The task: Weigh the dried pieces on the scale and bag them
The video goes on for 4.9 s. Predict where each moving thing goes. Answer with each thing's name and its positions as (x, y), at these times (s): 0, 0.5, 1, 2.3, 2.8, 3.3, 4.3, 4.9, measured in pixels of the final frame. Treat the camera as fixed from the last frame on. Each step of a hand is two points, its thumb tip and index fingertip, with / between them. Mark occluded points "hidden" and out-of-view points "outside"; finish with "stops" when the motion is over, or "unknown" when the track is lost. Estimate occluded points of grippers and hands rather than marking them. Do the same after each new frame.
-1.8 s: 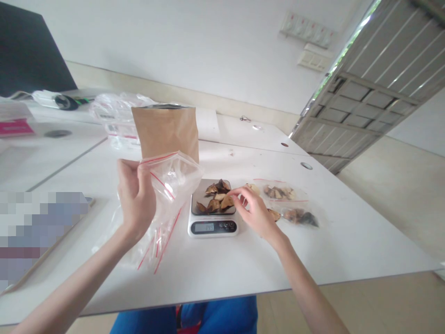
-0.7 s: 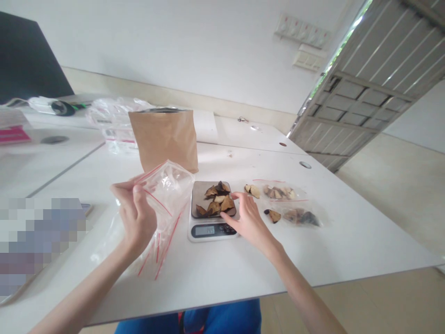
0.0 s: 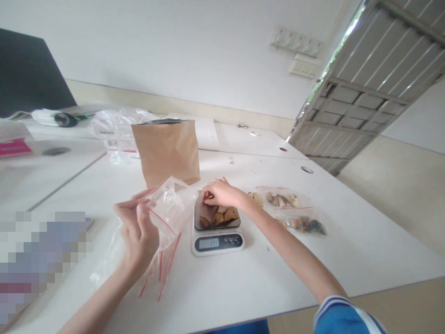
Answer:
clear zip bag with red seal: (169, 204) (168, 203) (165, 204) (203, 211) (195, 217) (190, 202) (142, 201) (140, 209)
brown dried peel piece with dark edge: (282, 224) (282, 224) (252, 202) hidden hidden hidden (238, 186) (251, 219)
small triangular dried peel piece: (208, 196) (253, 237) stops
left hand: (140, 205)/(142, 207) (136, 206)/(136, 208) (135, 207)/(135, 206) (173, 214)/(172, 210) (181, 194)/(185, 200) unknown
right hand: (205, 201)/(204, 202) (255, 210)/(253, 207) (249, 210)/(242, 200) (212, 208)/(213, 180) (196, 183)/(189, 183) (205, 173)/(197, 170) (235, 196)/(233, 191) (250, 195)/(245, 191)

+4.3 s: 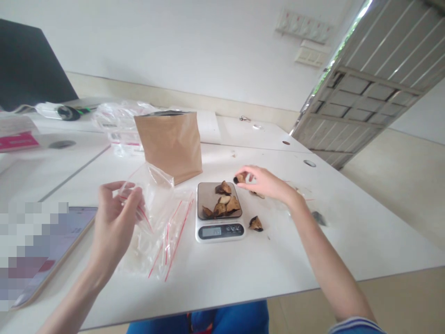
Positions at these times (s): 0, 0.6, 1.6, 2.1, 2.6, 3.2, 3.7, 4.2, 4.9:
clear zip bag with red seal: (147, 190) (146, 198) (175, 202) (180, 199) (195, 195) (161, 190) (160, 204) stops
pale dried peel piece: hidden (253, 185) hidden hidden hidden (215, 191) stops
brown dried peel piece with dark edge: (241, 177) (252, 210) stops
left hand: (143, 189)/(130, 189) (137, 197)/(124, 191) (176, 200)/(154, 189) (157, 202)/(155, 190) (184, 225)/(186, 188) (155, 204)/(140, 184) (155, 221)/(132, 206) (158, 222)/(134, 208) (158, 223)/(128, 209)
right hand: (237, 188)/(235, 182) (252, 188)/(247, 184) (173, 186)/(166, 175) (201, 187)/(196, 175) (202, 176)/(201, 170) (227, 206)/(231, 186) (236, 210)/(236, 199) (211, 220)/(208, 214) (251, 218)/(245, 211)

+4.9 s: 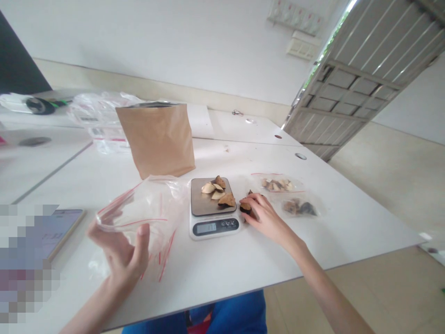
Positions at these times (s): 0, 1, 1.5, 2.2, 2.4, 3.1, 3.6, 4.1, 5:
clear zip bag with red seal: (146, 204) (137, 202) (136, 204) (153, 198) (160, 190) (165, 187) (165, 188) (171, 190) (167, 183)
brown dried peel piece with dark edge: (245, 207) (205, 196) stops
small triangular dried peel piece: (249, 220) (249, 220) (249, 220) (255, 215) (255, 216) (250, 204) (247, 198) stops
large tan dried peel piece: (227, 199) (227, 199) (227, 199) (227, 199) (227, 199) (227, 199) (220, 198) (216, 168) (177, 185)
bunch of dried peel pieces: (219, 185) (219, 185) (219, 185) (219, 185) (219, 185) (219, 185) (219, 185) (219, 185) (210, 190)
left hand: (149, 223)/(113, 210) (142, 220)/(103, 207) (142, 219)/(104, 212) (149, 217)/(129, 207) (153, 206)/(134, 191) (159, 199)/(150, 182) (158, 199)/(148, 183) (163, 201)/(153, 186) (159, 195)/(152, 183)
right hand: (245, 212)/(239, 205) (234, 200)/(213, 194) (275, 225)/(266, 218) (267, 223)/(259, 217) (265, 224)/(257, 214) (228, 201)/(222, 187) (216, 202)/(212, 197) (216, 167)/(210, 164) (199, 204)/(201, 191)

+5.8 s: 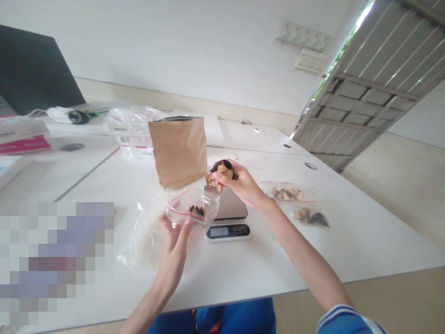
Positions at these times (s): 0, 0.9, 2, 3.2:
clear zip bag with red seal: (193, 207) (180, 214) (195, 216) (215, 250)
bunch of dried peel pieces: (218, 173) (174, 213) (196, 213) (214, 249)
left hand: (188, 216)/(180, 205) (168, 228)/(162, 208) (194, 233)/(182, 214) (187, 242)/(194, 231)
right hand: (211, 177)/(214, 174) (206, 182)/(205, 181) (205, 236)/(204, 223) (244, 248)/(242, 258)

